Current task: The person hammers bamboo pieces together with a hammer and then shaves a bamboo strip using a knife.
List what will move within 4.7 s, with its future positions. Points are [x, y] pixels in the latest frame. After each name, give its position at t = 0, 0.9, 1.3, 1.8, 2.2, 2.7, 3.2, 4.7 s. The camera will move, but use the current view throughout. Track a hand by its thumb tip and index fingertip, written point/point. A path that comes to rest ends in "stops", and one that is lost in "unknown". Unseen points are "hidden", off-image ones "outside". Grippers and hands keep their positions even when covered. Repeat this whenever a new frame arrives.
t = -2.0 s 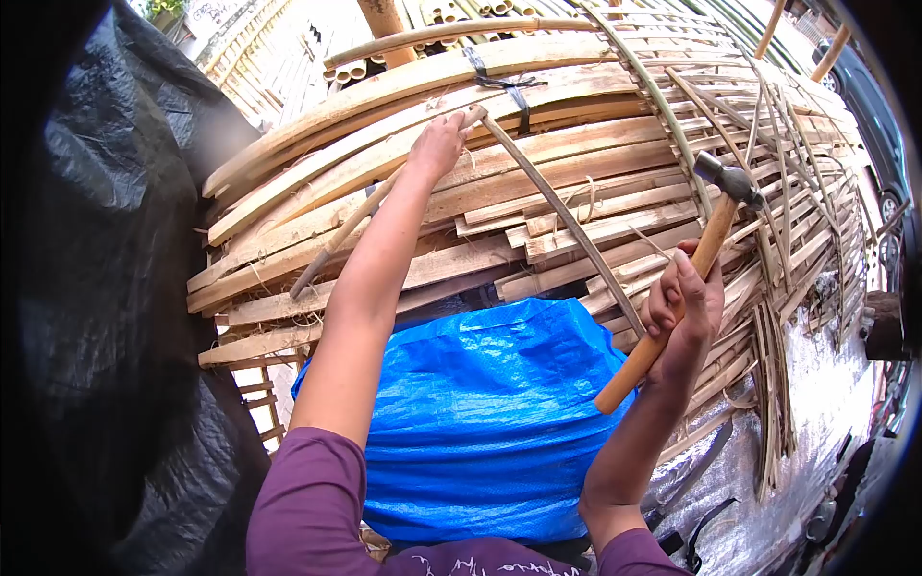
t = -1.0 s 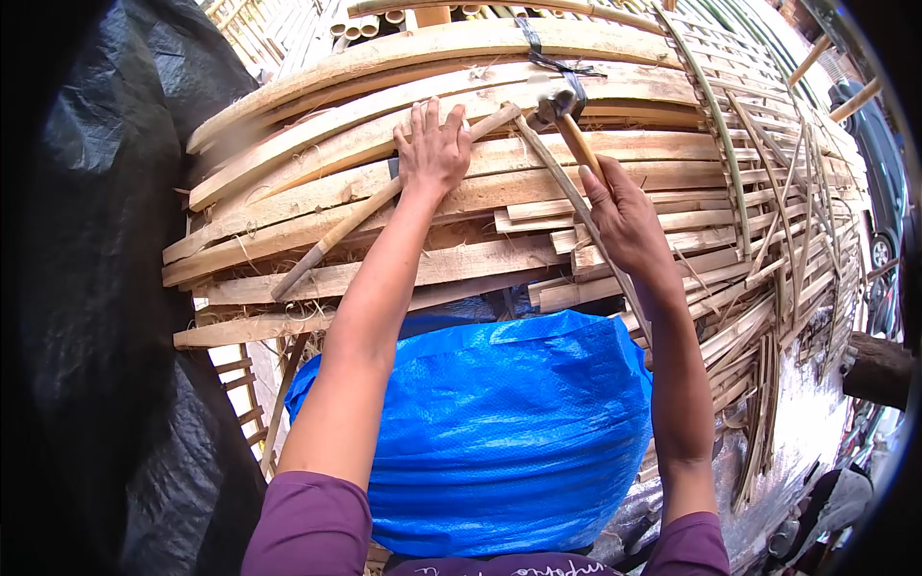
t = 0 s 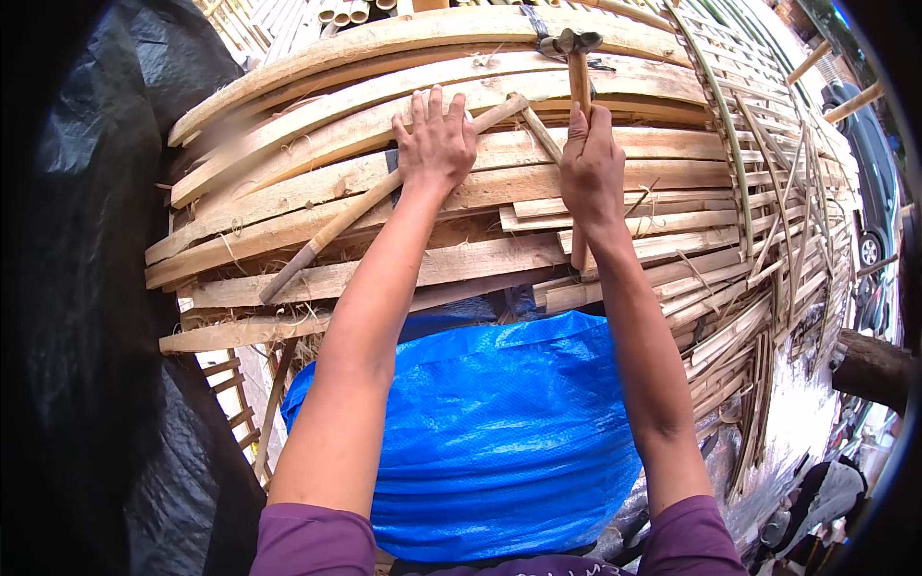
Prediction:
hammer with wooden handle: [581, 122] [550, 136] [664, 287] [669, 496] [660, 510] [629, 526] [627, 517] [552, 204]
L-shaped joined bamboo slats: [520, 104] [520, 102] [521, 105] outside hidden [642, 390] [589, 323] [483, 176]
left hand: [465, 121]/[454, 94] [464, 122]/[454, 93] [489, 129]/[467, 108] [536, 55]/[494, 35] unknown
right hand: [570, 118]/[573, 131] [541, 134]/[557, 144] [664, 293]/[650, 305] [681, 490]/[661, 493] [667, 507]/[649, 506] [630, 522]/[621, 520] [615, 514]/[619, 510] [548, 201]/[549, 219]

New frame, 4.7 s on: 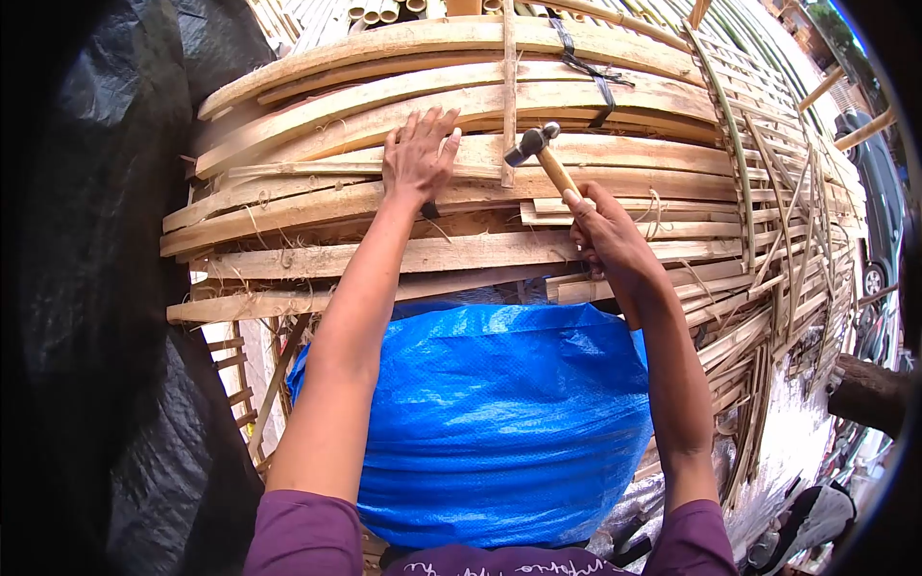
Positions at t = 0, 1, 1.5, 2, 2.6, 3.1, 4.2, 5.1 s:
hammer with wooden handle: [572, 199] [576, 178] [570, 180] [561, 196] [573, 193] [651, 442] [630, 459] [633, 458]
L-shaped joined bamboo slats: [507, 173] [507, 175] [508, 173] [508, 170] [508, 172] [500, 193] outside hidden
left hand: [456, 138]/[453, 109] [441, 141]/[457, 118] [443, 143]/[453, 119] [442, 142]/[451, 123] [441, 141]/[448, 121] [464, 201]/[453, 174] [417, 67]/[406, 49] unknown
right hand: [570, 195]/[569, 213] [575, 183]/[577, 192] [567, 187]/[572, 189] [562, 210]/[565, 199] [573, 210]/[581, 197] [651, 450]/[655, 438] [637, 469]/[642, 456] [637, 468]/[642, 458]

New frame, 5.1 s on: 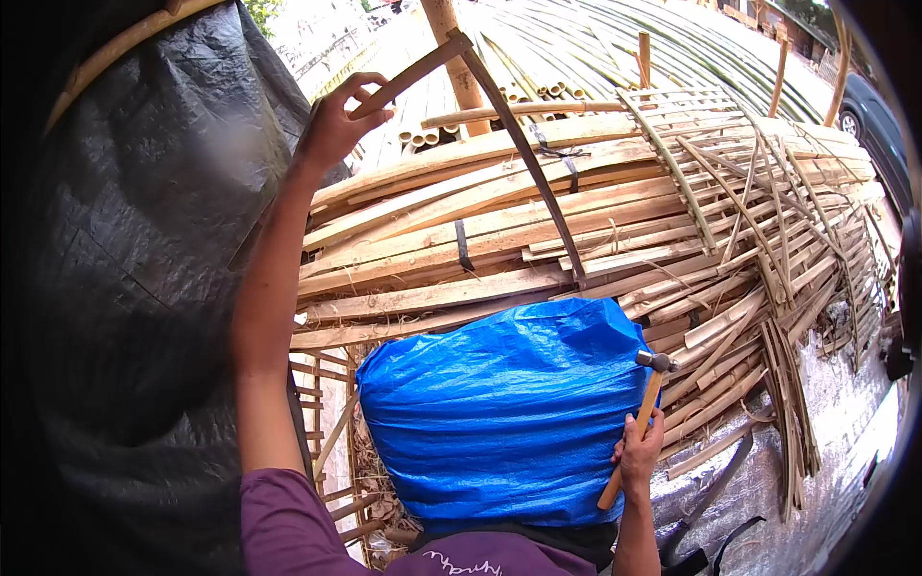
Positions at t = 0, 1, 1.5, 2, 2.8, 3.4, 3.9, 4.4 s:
hammer with wooden handle: [640, 425] [637, 422] [598, 482] stops
L-shaped joined bamboo slats: [460, 43] [472, 72] [493, 50] [533, 42] [524, 51] [520, 58] [520, 106] [527, 154]
left hand: [392, 110]/[388, 81] [386, 119]/[388, 95] [387, 108]/[390, 74] [385, 108]/[393, 70] [385, 115]/[384, 81] [393, 120]/[394, 83] [411, 317]/[406, 291] [406, 406]/[403, 393]
right hand: [631, 415]/[639, 411] [628, 417]/[637, 412] [597, 452]/[609, 441] [530, 215]/[543, 182] [541, 220]/[550, 188] [537, 221]/[548, 193] [539, 205]/[547, 186] [535, 239]/[550, 218]

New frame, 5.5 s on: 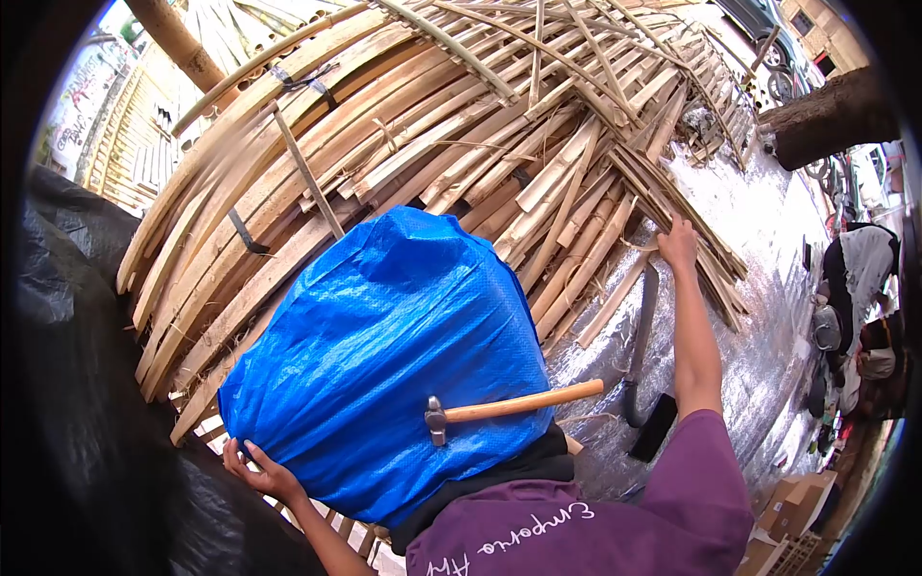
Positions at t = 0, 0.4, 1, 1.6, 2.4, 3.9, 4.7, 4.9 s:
short bamboo strip: hidden [683, 235] [709, 174] [439, 26] [115, 281] [116, 319] [91, 363] [91, 361]
long knife with dark handle: [640, 348] [640, 348] [640, 348] [640, 348] [640, 348] [701, 312] [173, 301] [124, 328]
left hand: [246, 446]/[231, 440] [248, 451]/[233, 444] [247, 449]/[233, 443] [206, 388]/[179, 376] [143, 305]/[146, 296] [84, 274]/[60, 301] unknown
right hand: [664, 236]/[673, 213] [671, 223]/[673, 209] [700, 114]/[705, 105] unknown

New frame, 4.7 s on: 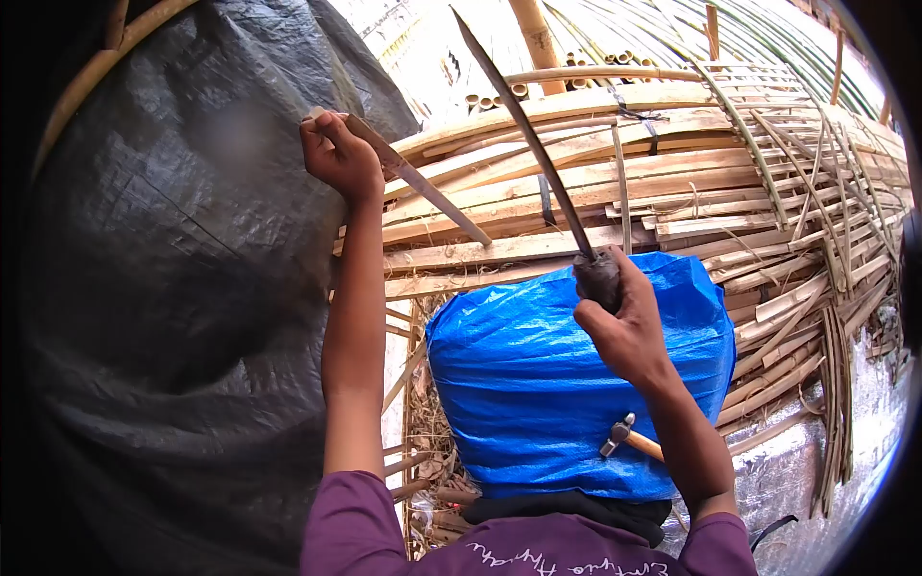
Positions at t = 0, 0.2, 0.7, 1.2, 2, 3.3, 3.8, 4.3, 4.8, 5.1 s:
short bamboo strip: [406, 173] [406, 171] [404, 291] [491, 337] [503, 317] [439, 217] [452, 252] [421, 214] [436, 203] [408, 203]
long knife with dark handle: [562, 199] [467, 178] [413, 182] [583, 236] [612, 260] [398, 221] [392, 242] [405, 239] [447, 187] [442, 141]
left hand: [320, 113]/[341, 124] [313, 107]/[330, 117] [304, 130]/[306, 141] [473, 421]/[467, 400] [506, 404]/[521, 378] [356, 177]/[364, 156] [465, 255]/[470, 226] [434, 208]/[413, 194] [461, 199]/[438, 185] [467, 208]/[445, 193]
right hand: [576, 303]/[581, 277] [497, 271]/[501, 249] [428, 258]/[442, 235] [576, 295]/[583, 281] [603, 332]/[613, 319] [424, 299]/[437, 274] [469, 297]/[462, 258] [467, 329]/[469, 295] [442, 268]/[462, 244] [420, 213]/[441, 188]

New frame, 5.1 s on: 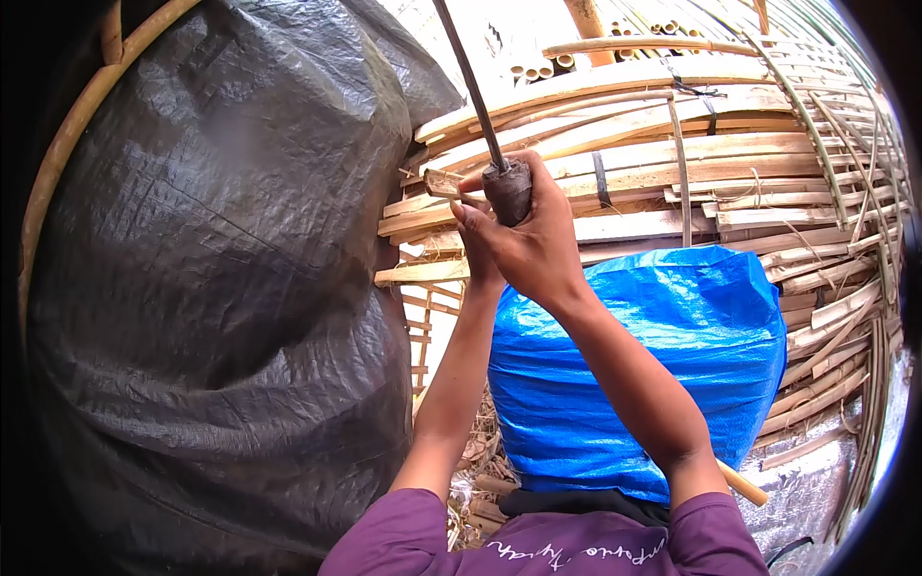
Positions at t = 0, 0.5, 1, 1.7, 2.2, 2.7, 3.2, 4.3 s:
short bamboo strip: [452, 187] [456, 189] [466, 197] [484, 200] [499, 184] [504, 175] [462, 190] [428, 199]
long knife with dark handle: [486, 122] [493, 114] [505, 115] [529, 98] [556, 82] [587, 64] [571, 82] [427, 134]
left hand: [517, 195]/[492, 178] [520, 201]/[501, 184] [523, 203]/[514, 186] [535, 201]/[486, 154] [536, 200]/[491, 151] [543, 198]/[489, 146] [495, 196]/[440, 161] [472, 200]/[442, 182]
right hand: [463, 208]/[487, 178] [467, 204]/[492, 158] [477, 211]/[498, 162] [488, 213]/[511, 153] [489, 189]/[524, 133] [512, 157]/[550, 123] [500, 166]/[528, 163] [402, 223]/[432, 188]

